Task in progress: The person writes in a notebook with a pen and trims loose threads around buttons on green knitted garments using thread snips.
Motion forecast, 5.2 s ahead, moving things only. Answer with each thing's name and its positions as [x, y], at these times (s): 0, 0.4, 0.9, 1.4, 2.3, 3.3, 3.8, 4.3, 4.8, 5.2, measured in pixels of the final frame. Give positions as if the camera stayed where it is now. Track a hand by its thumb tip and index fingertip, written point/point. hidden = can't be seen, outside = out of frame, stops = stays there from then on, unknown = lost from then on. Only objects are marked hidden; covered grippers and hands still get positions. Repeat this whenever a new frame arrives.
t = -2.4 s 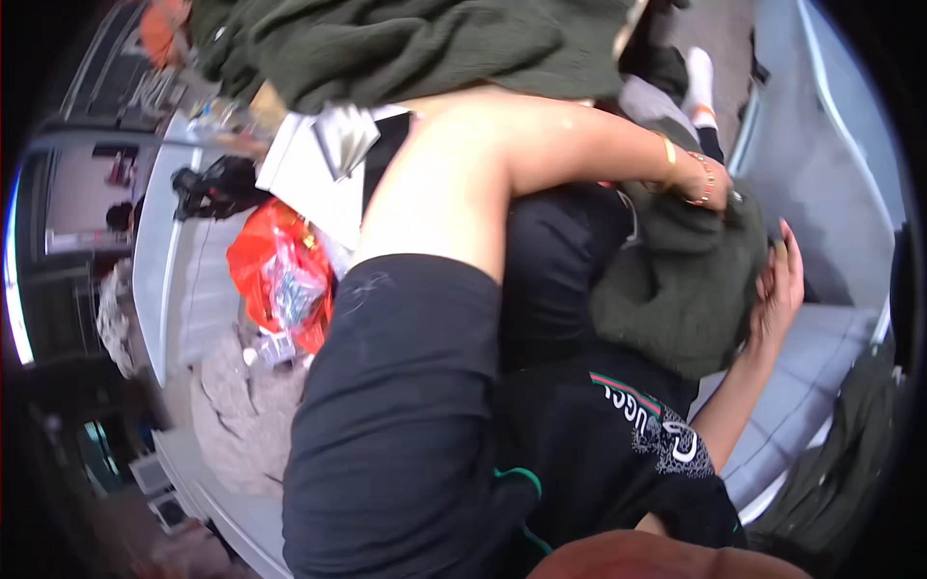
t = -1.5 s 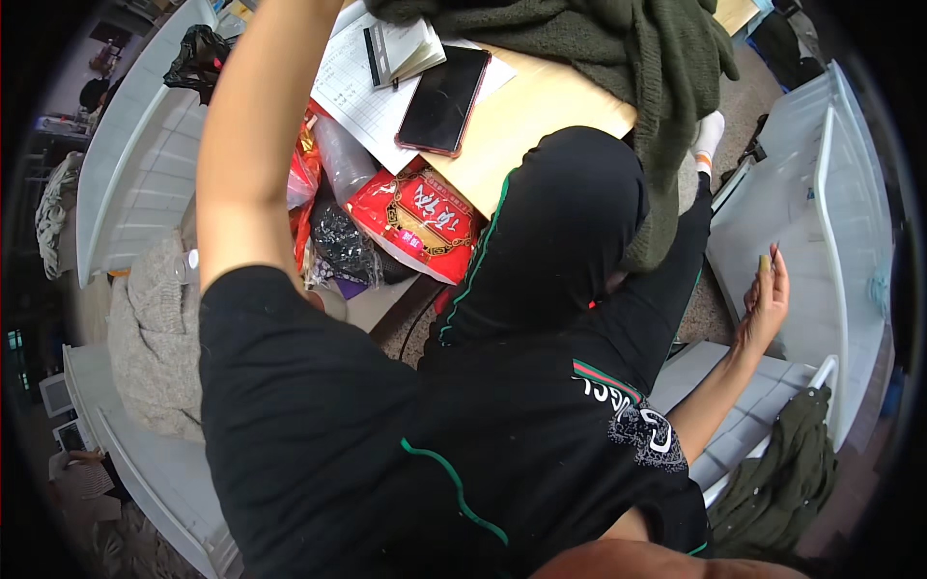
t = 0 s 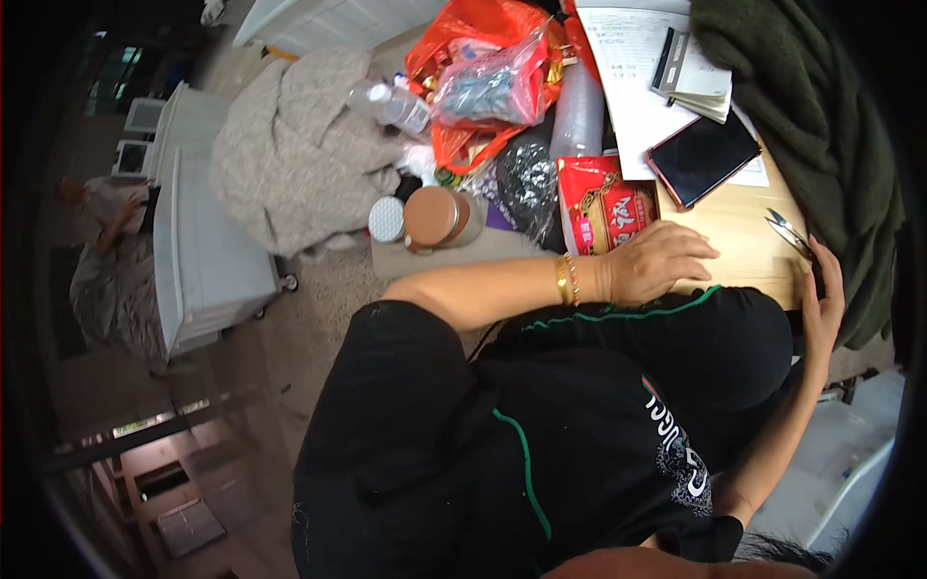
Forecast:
green knitted cardigan: [826, 138] [821, 175] [804, 141] [844, 218] [840, 199] [849, 169] stops
black pen: [671, 100] [671, 100] [671, 100] [671, 100] [671, 100] [671, 100] [671, 100] [681, 101] [746, 146] [740, 147]
left hand: [688, 278]/[705, 270] [684, 267]/[705, 255] [687, 268]/[705, 249] [682, 262]/[701, 242] [691, 268]/[711, 268] [681, 92]/[680, 66] [670, 82]/[671, 63] stops
right hand: [813, 267]/[816, 240] [825, 317]/[828, 318] [784, 302]/[778, 310] [778, 295]/[777, 307] unknown

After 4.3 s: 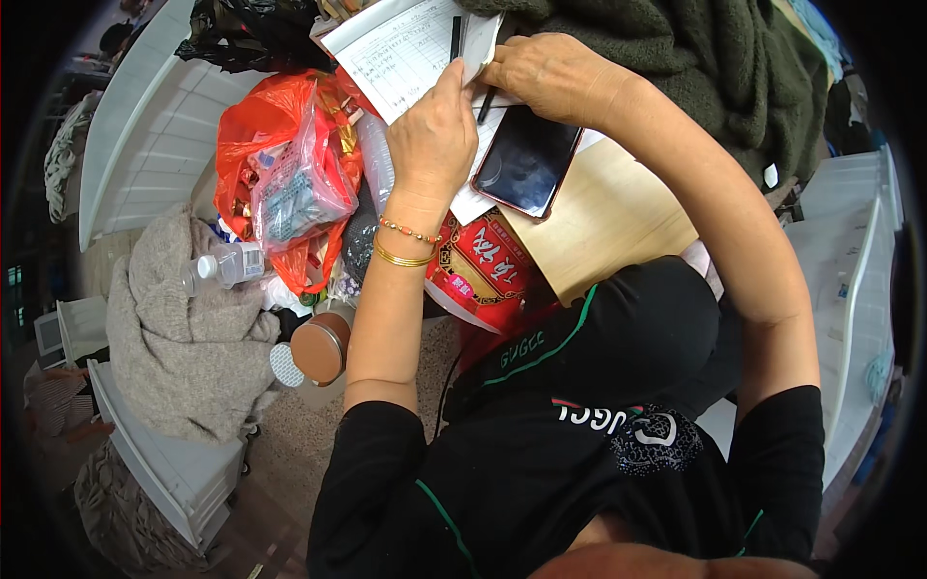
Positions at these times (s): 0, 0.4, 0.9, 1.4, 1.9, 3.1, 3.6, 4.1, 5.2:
small grey notebook with black spine: [478, 43] [494, 57] [495, 59] [494, 60] [495, 57] [487, 76] stops
black pen: [487, 101] [582, 109] [575, 113] [588, 110] [597, 118] [611, 176] [602, 200] [624, 211] [457, 13]
left hand: [466, 91]/[457, 65] [469, 92]/[458, 65] [469, 91]/[459, 65] [476, 94]/[466, 68] [484, 99]/[471, 70] [592, 204]/[595, 194] [580, 224]/[593, 200] [554, 229]/[577, 212] [435, 127]/[396, 87]
right hand: [514, 78]/[493, 73] [581, 75]/[558, 67] [589, 83]/[552, 72] [607, 119]/[576, 98] [620, 144]/[597, 130] [632, 182]/[603, 158] [633, 193]/[609, 169] [669, 206]/[667, 178] [411, 30]/[426, 24]

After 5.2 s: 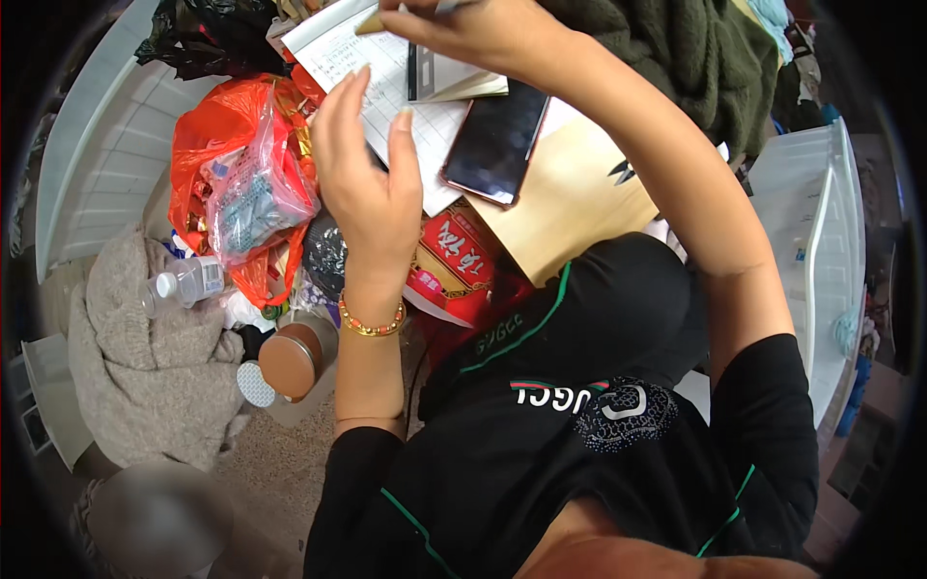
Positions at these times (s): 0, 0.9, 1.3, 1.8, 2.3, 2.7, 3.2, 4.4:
black pen: [432, 7] [407, 13] [402, 18] [398, 19] [399, 20] [400, 17] [382, 22] [502, 3]
left hand: [407, 119]/[369, 80] [456, 125]/[411, 87] stops
right hand: [386, 23]/[399, 18] [366, 35]/[385, 42] [364, 45]/[381, 51] [363, 47]/[385, 50] [369, 44]/[396, 53] [374, 40]/[401, 47] [365, 39]/[374, 29] [525, 48]/[546, 38]

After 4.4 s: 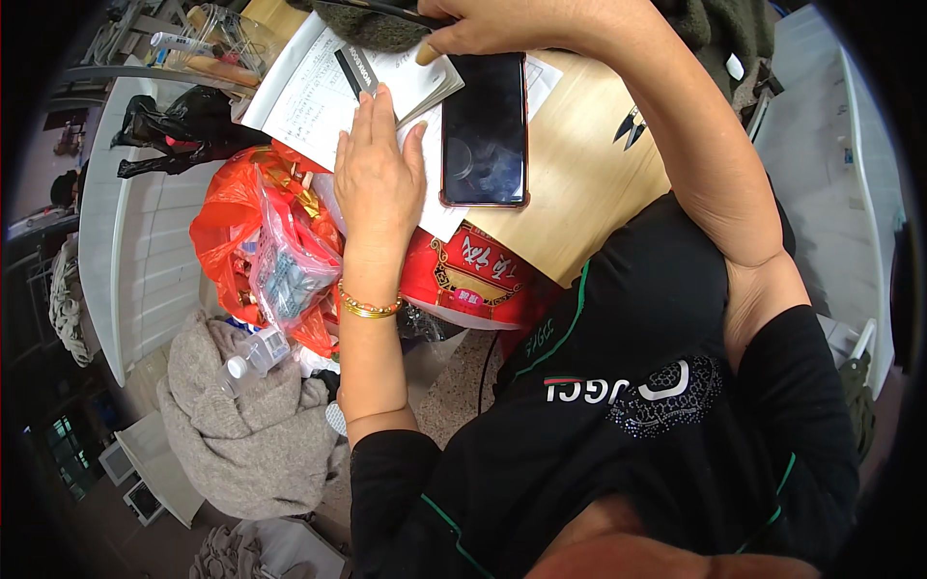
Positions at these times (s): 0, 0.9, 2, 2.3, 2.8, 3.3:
small grey notebook with black spine: [401, 80] [400, 79] [389, 83] [382, 116] [382, 124] [379, 163]
black pen: [398, 13] [430, 30] [420, 33] [414, 75] [403, 75] [398, 128]
left hand: [419, 122]/[387, 87] [413, 102]/[373, 83] [363, 122]/[356, 88] [344, 157]/[333, 131] [347, 162]/[349, 180] [364, 219]/[366, 237]
right hand: [448, 51]/[471, 23] [461, 74]/[505, 64] [451, 72]/[498, 66] [405, 99]/[467, 104] [378, 80]/[431, 110] [379, 149]/[422, 165]

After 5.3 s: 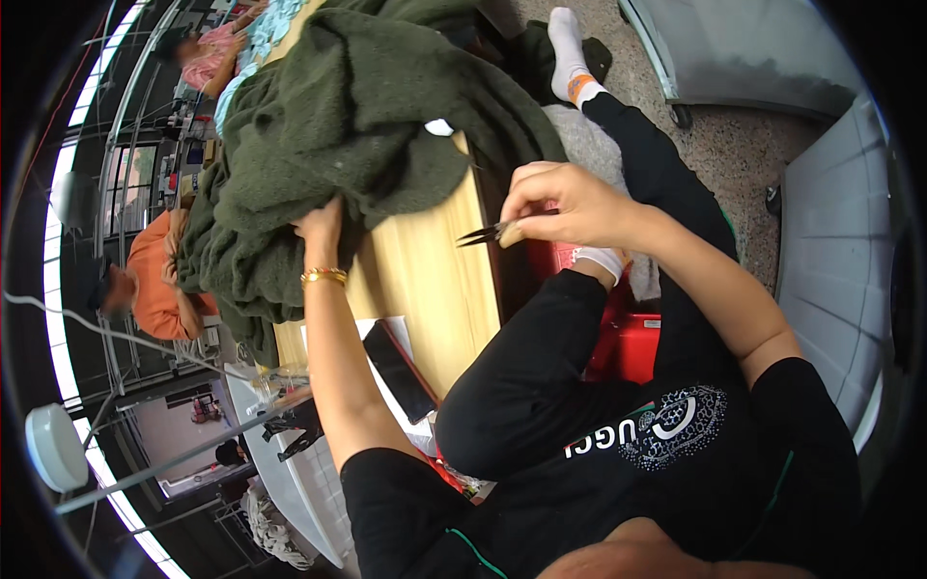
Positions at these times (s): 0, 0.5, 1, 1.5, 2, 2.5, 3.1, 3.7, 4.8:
green knitted cardigan: [380, 123] [323, 64] [346, 35] [324, 91] stops
metal thread snips: [500, 230] [606, 158] [637, 163] [771, 175] [880, 210] hidden hidden hidden [782, 312]
left hand: [337, 188]/[306, 203] [303, 115]/[281, 133] [284, 10]/[271, 20] outside unknown
right hand: [518, 233]/[515, 226] [620, 167]/[612, 163] [637, 164]/[618, 151] [779, 169]/[765, 150] unknown

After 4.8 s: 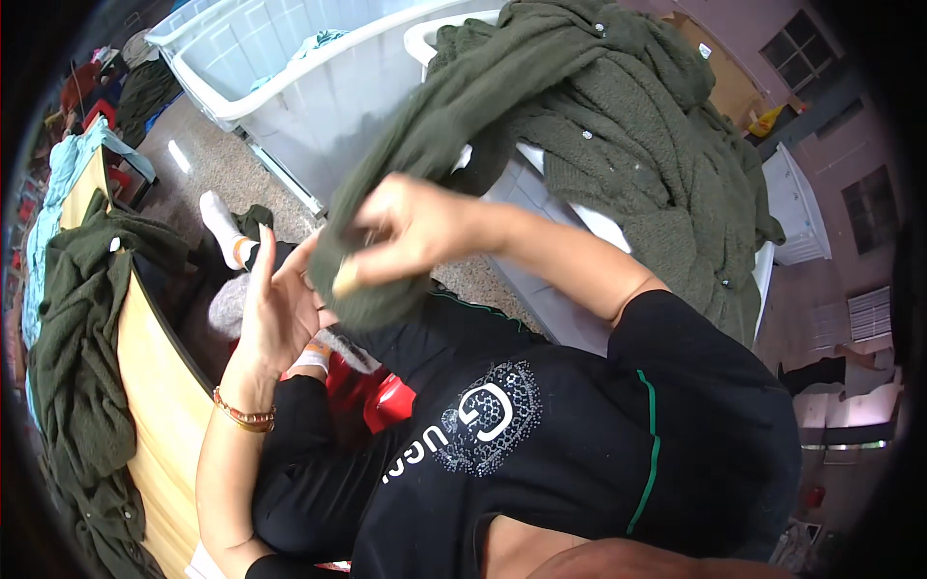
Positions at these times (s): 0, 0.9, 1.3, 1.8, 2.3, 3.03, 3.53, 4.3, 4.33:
green knitted cardigan: [442, 138] [394, 258] [406, 261] [418, 260] [361, 284] [305, 308] [342, 298] stops
metal thread snips: [369, 234] [455, 287] [383, 182] [403, 202] [375, 170] [303, 213] [333, 227] [345, 215] [342, 217]
left hand: [265, 231]/[341, 236] [299, 306]/[300, 288] [365, 338]/[370, 328] [385, 329]/[376, 316] [336, 262]/[334, 203] [237, 296]/[247, 258] [288, 260]/[292, 254] [270, 261]/[284, 253] [276, 260]/[288, 252]
right hand: [355, 285]/[334, 269] [452, 304]/[455, 283] [380, 182]/[382, 166] [415, 205]/[409, 208] [361, 211]/[337, 179] [277, 260]/[258, 236] [322, 266]/[322, 247] [320, 237]/[314, 227] [323, 243]/[315, 232]

